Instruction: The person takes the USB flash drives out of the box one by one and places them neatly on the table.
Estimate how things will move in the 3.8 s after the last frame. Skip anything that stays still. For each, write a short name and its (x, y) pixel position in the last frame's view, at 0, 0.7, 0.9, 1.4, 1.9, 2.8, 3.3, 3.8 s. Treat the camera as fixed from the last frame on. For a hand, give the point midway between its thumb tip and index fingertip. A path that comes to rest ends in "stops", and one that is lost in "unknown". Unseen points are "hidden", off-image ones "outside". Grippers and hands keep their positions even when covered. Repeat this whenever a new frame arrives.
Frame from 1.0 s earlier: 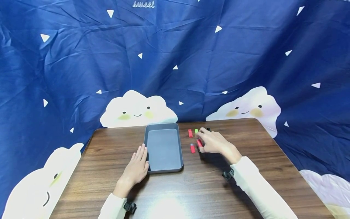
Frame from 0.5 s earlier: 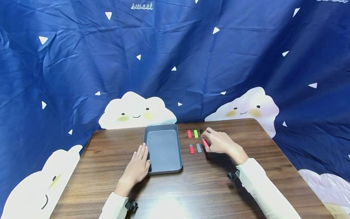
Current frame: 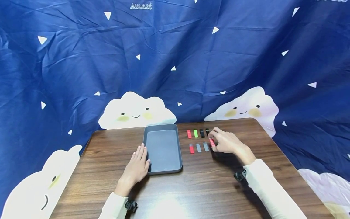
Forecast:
red USB flash drive: (212, 142) (218, 142) (219, 143) (221, 144) stops
right hand: (215, 142) (221, 142) (222, 142) stops

